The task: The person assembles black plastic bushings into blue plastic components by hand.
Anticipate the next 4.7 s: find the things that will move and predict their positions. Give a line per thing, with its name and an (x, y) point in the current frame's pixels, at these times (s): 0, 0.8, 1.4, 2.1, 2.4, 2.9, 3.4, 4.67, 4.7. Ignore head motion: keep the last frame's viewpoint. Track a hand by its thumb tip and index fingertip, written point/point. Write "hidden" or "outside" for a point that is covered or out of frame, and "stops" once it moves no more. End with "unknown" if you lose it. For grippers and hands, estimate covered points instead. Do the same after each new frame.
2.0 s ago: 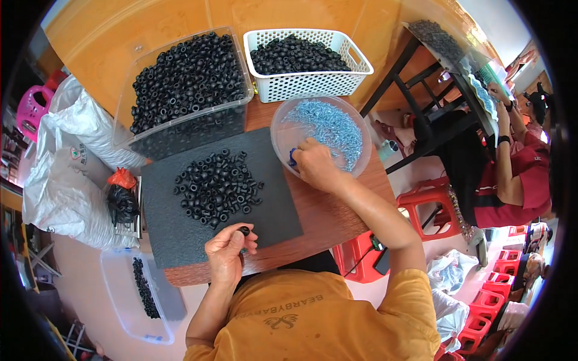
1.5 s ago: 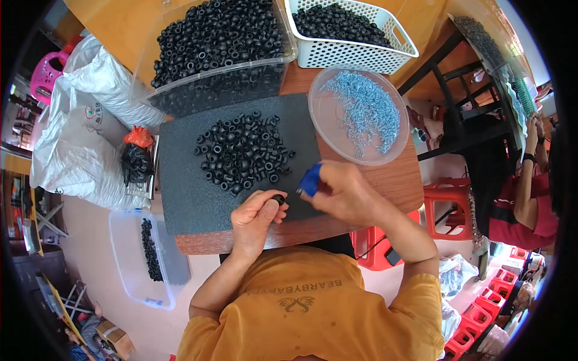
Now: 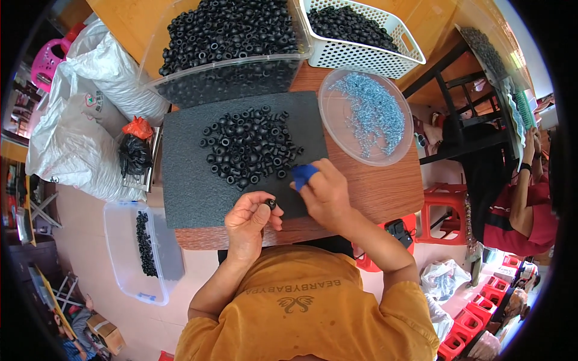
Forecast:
black plastic bushing: (270, 204) (270, 203) (281, 196) (285, 200) (284, 202) (284, 204) (285, 205) hidden hidden
black plastic cap: hidden (296, 164) (291, 195) (291, 199) (290, 202) (289, 204) (291, 204) hidden hidden
left hand: (266, 204)/(270, 198) (265, 201)/(271, 196) (278, 197)/(281, 190) (284, 203)/(287, 192) (285, 205)/(286, 194) (286, 208)/(285, 196) (287, 207)/(288, 198) (284, 201)/(287, 196) (283, 200)/(287, 196)
right hand: (298, 183)/(305, 181) (304, 172)/(306, 164) (298, 200)/(305, 193) (301, 200)/(298, 193) (297, 204)/(298, 196) (296, 205)/(298, 198) (296, 204)/(299, 197) (290, 211)/(297, 198) (290, 210)/(297, 197)

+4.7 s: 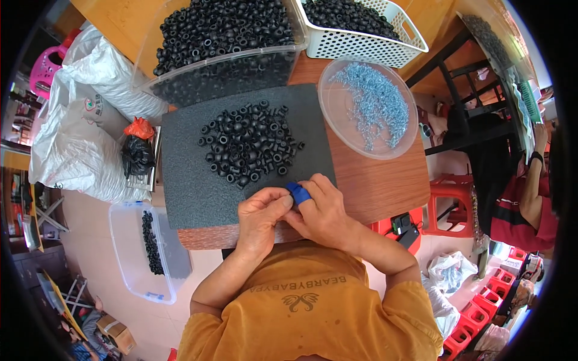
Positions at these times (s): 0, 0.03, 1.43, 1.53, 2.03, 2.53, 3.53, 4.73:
left hand: (286, 198)/(288, 193) (284, 197)/(288, 192) (288, 204)/(293, 204) (287, 202)/(293, 201) (288, 203)/(289, 195) (293, 206)/(293, 196) (288, 204)/(289, 192) (292, 208)/(291, 196)
right hand: (292, 207)/(298, 194) (293, 206)/(298, 193) (298, 214)/(305, 208) (296, 212)/(303, 204) (293, 215)/(300, 203) (298, 201)/(302, 199) (300, 200)/(298, 191) (301, 199)/(299, 190)

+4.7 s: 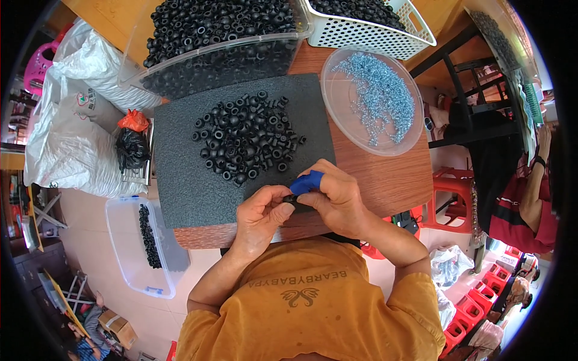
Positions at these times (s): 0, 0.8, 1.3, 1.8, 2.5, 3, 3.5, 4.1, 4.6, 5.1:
left hand: (292, 206)/(291, 193) (290, 205)/(290, 193) (289, 205)/(290, 193) (288, 203)/(289, 192) (288, 204)/(288, 193) (286, 203)/(287, 192) (286, 203)/(284, 191) (284, 197)/(287, 192) (284, 195)/(285, 189) (286, 202)/(294, 203)
right hand: (301, 197)/(300, 188) (300, 200)/(301, 193) (300, 199)/(300, 191) (300, 198)/(300, 191) (296, 199)/(297, 192) (296, 198)/(297, 190) (293, 199)/(296, 191) (294, 206)/(295, 192) (287, 207)/(296, 196) (292, 207)/(305, 205)

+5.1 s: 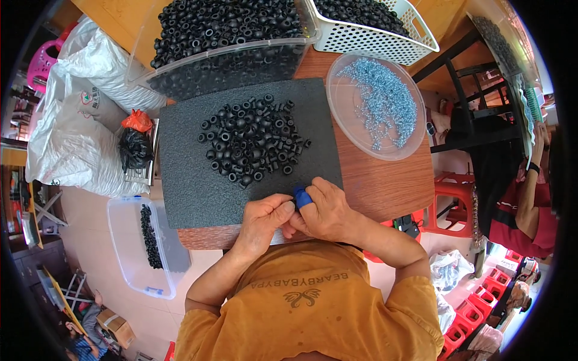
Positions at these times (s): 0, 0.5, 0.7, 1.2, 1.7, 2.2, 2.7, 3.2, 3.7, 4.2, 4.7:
left hand: (291, 204)/(299, 205) (286, 204)/(296, 206) (285, 202)/(297, 204) (290, 252)/(296, 248) (286, 256)/(292, 251) (279, 267)/(285, 261) (278, 277)/(281, 270) (272, 282)/(274, 276) (246, 207)/(236, 195) (288, 181)/(294, 170) (285, 193)/(296, 180)
right hand: (296, 209)/(309, 207) (294, 217)/(311, 214) (300, 198)/(324, 203) (385, 12)/(402, 15) (382, 42)/(393, 47) (296, 104)/(303, 102) (327, 143)/(335, 143) (365, 163)/(372, 160) (334, 176)/(342, 176) (327, 170)/(332, 166) (355, 149)/(360, 145)

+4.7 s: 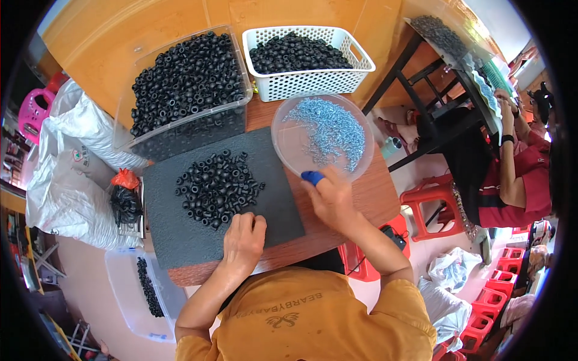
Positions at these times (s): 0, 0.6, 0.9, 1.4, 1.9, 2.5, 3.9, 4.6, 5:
black plastic bushing: hidden hidden hidden (253, 222) (253, 225) (255, 226) (259, 230) stops
small blue metal pin: hidden hidden hidden (273, 208) (258, 222) hidden (262, 228) hidden hidden
black plastic cap: hidden hidden hidden hidden hidden hidden (262, 185) (262, 228) (265, 230)
right hand: (306, 183)/(308, 179) (310, 150)/(312, 151) (305, 151)/(310, 151) (281, 205)/(292, 200) (261, 228)/(270, 227) (262, 227)/(265, 223) (271, 191)/(275, 191) (270, 230)/(267, 221) (272, 229)/(269, 222)

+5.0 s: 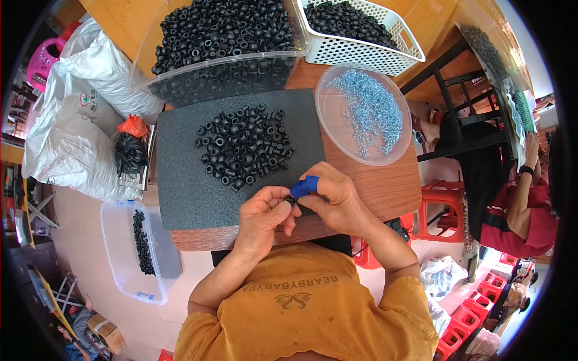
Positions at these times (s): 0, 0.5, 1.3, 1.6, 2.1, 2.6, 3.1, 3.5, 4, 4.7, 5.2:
left hand: (287, 201)/(290, 191) (287, 201)/(291, 194) (286, 203)/(294, 197) (287, 204)/(294, 198) (289, 205)/(294, 201) (290, 205)/(295, 202) (284, 202)/(290, 199) (286, 201)/(289, 195) (287, 206)/(294, 202) (285, 209)/(292, 207) outside
right hand: (302, 199)/(301, 191) (300, 202)/(301, 194) (302, 203)/(304, 197) (299, 203)/(302, 197) (299, 207)/(299, 199) (298, 206)/(299, 200) (297, 210)/(297, 193) (292, 214)/(300, 202) (295, 209)/(309, 208) (294, 211)/(313, 210) (375, 28)/(395, 38)

